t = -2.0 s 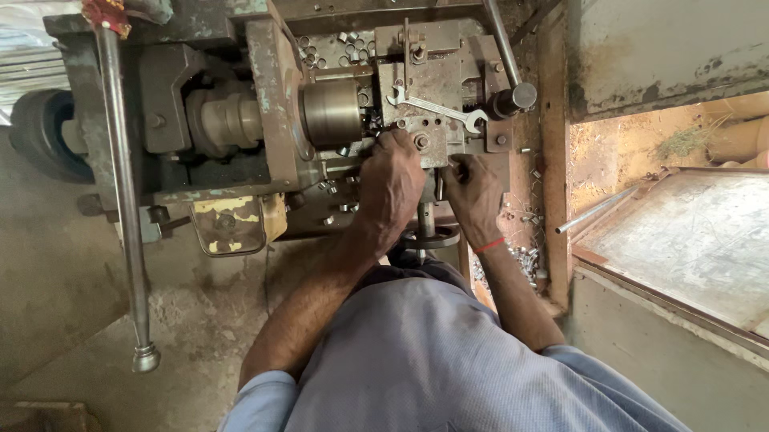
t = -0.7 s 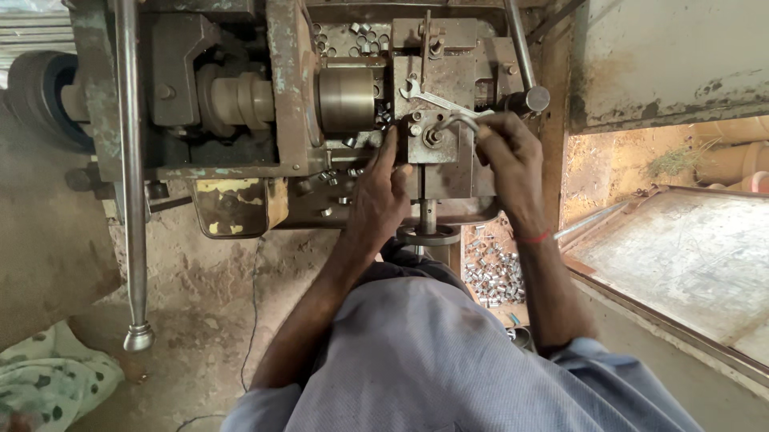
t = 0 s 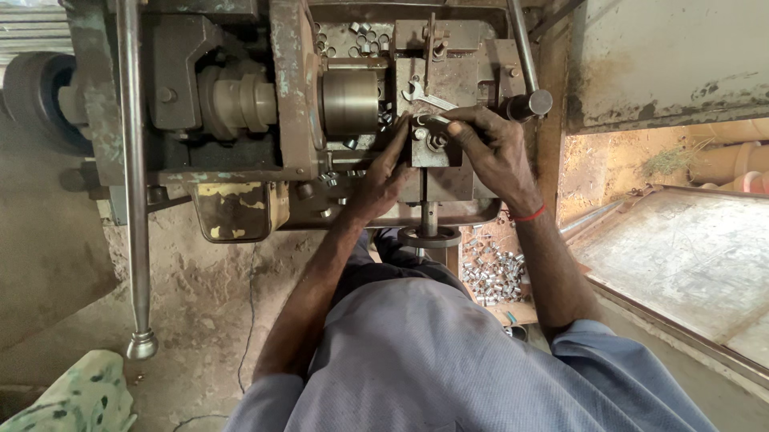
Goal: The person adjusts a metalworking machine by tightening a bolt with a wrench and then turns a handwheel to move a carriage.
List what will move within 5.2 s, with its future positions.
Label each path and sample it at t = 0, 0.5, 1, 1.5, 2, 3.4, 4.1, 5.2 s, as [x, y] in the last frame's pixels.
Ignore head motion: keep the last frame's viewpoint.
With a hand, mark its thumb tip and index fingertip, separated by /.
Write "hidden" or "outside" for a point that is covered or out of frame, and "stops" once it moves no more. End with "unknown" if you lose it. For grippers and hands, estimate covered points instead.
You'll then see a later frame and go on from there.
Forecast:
steel L-shaped hex key: [449, 121] [447, 123] [444, 119] [464, 106] [459, 111] [452, 93] [434, 100] [431, 101]
left hand: [409, 160]/[405, 116] [421, 164]/[407, 111] [419, 165]/[410, 107] [418, 174]/[410, 106] [415, 163]/[410, 107] [416, 171]/[409, 116] stops
right hand: [451, 127]/[447, 119] [452, 126]/[449, 119] [449, 116]/[448, 114] [526, 91]/[509, 83] [547, 88]/[519, 75] [492, 48]/[475, 52] [431, 36]/[432, 40] [420, 32]/[416, 34]

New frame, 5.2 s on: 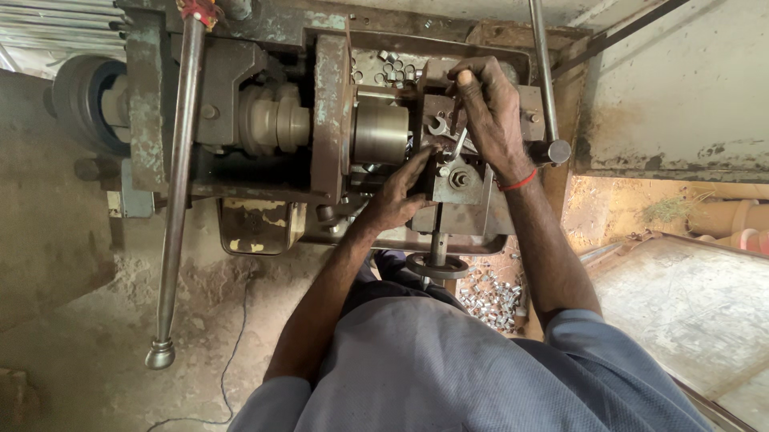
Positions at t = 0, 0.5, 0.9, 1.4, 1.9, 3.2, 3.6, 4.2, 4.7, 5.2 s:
steel L-shaped hex key: [463, 138] [460, 135] [460, 136] [479, 148] [480, 149] [475, 172] [475, 179] stops
left hand: [433, 198]/[429, 148] [429, 198]/[430, 147] [421, 201]/[429, 148] [422, 204]/[437, 147] [421, 208]/[438, 148] [420, 211]/[432, 160] [428, 218]/[430, 170] [429, 222]/[427, 179] [431, 219]/[433, 214] [439, 224]/[444, 211]
right hand: [462, 74]/[456, 74] [458, 71]/[449, 68] [457, 74]/[450, 73] [499, 117]/[500, 130] [472, 160]/[489, 132] [456, 185]/[501, 172] [452, 189]/[499, 170] [466, 179]/[499, 166] [466, 187]/[501, 167] [458, 183]/[497, 167]

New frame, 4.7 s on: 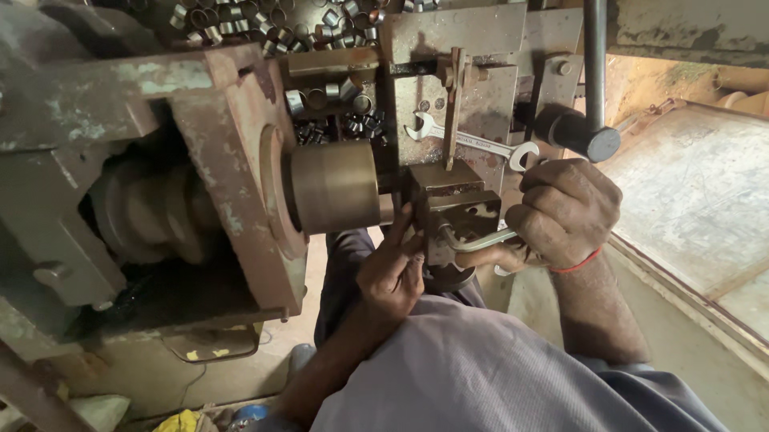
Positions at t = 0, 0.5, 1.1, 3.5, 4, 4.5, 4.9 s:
left hand: [419, 242]/[421, 236] [431, 252]/[435, 237] [424, 252]/[432, 240] [322, 320]/[317, 304] [369, 294]/[365, 271] [464, 160]/[454, 141] [445, 152]/[434, 139]
right hand: [463, 247]/[517, 214] [450, 243]/[511, 213] [467, 232]/[516, 212] unknown

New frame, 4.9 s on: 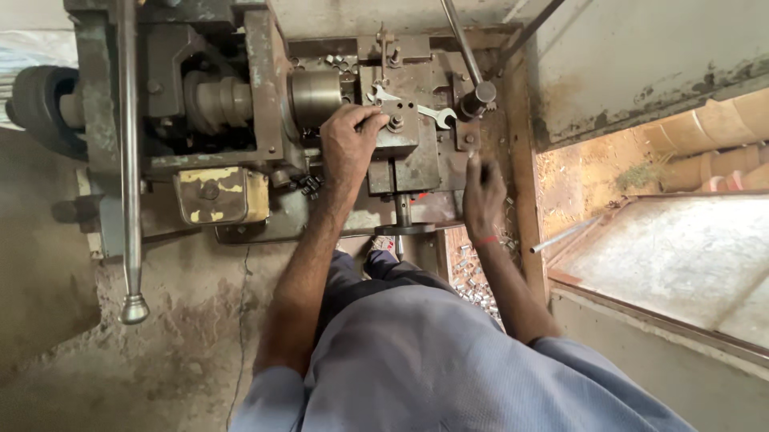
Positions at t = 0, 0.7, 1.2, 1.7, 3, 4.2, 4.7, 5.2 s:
silver open-ended wrench: [412, 106] [405, 110] [447, 105] [395, 153] [390, 159] [357, 172] [354, 173] [448, 248]
left hand: [386, 116]/[379, 110] [389, 127]/[385, 124] [359, 136]/[361, 127] [362, 133]/[376, 146] [376, 169]/[371, 153] [357, 218]/[376, 212] [347, 210]/[369, 204] [280, 276]/[252, 257]
right hand: [475, 157]/[471, 158] [428, 129]/[431, 114] [456, 137]/[448, 144] [411, 176]/[406, 190] [402, 179]/[394, 190] [342, 188]/[345, 205] [342, 172]/[344, 201] [452, 233]/[448, 236]

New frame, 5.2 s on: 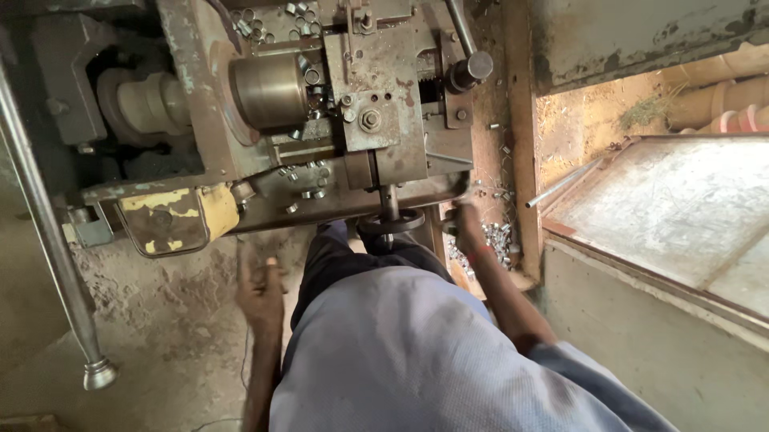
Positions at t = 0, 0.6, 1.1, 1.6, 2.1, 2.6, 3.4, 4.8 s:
steel feed lever with round hub: [463, 26] [463, 26] [522, 18] [558, 14] [522, 136] [507, 155] stops
long steel lever with knob and red cloth: [36, 210] [36, 210] [25, 135] [33, 167] [28, 192] [41, 207] outside [20, 191]
lathe carriage with tool post: [376, 89] [376, 89] [376, 89] [373, 79] [354, 84] [368, 86] stops
left hand: [271, 263]/[239, 243] [56, 373]/[68, 338] [105, 299]/[130, 311] [117, 300]/[143, 318] [121, 281]/[123, 305] [143, 273]/[118, 261] [128, 276]/[76, 267] [32, 345]/[71, 322]
right hand: [458, 198]/[453, 202] [526, 122]/[524, 125] unknown

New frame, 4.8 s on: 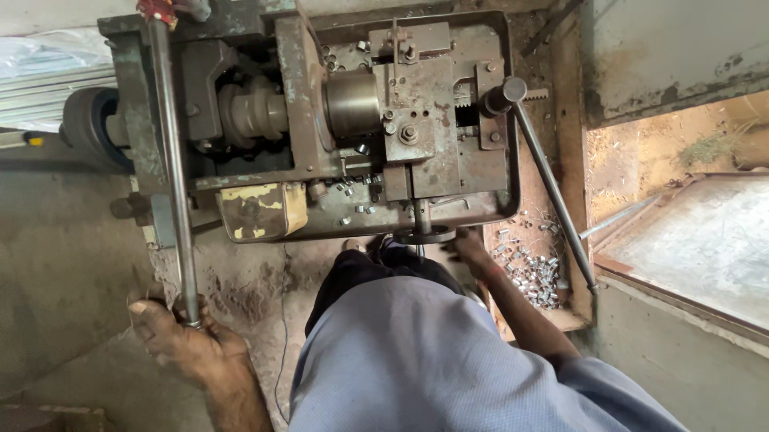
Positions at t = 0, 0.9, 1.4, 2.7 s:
long steel lever with knob and red cloth: [175, 168] [173, 177] [165, 185] [149, 173]
metal handwheel: [424, 235] [418, 229] [408, 224] [407, 229]
lathe carriage with tool post: [418, 110] [416, 105] [406, 107] [399, 109]
left hand: [132, 308]/[159, 296] [165, 291]/[146, 277] [143, 284]/[172, 282] [151, 295]/[103, 312]
right hand: [451, 243]/[445, 229] [407, 235]/[408, 233] [402, 232]/[406, 237] [398, 244]/[405, 245]

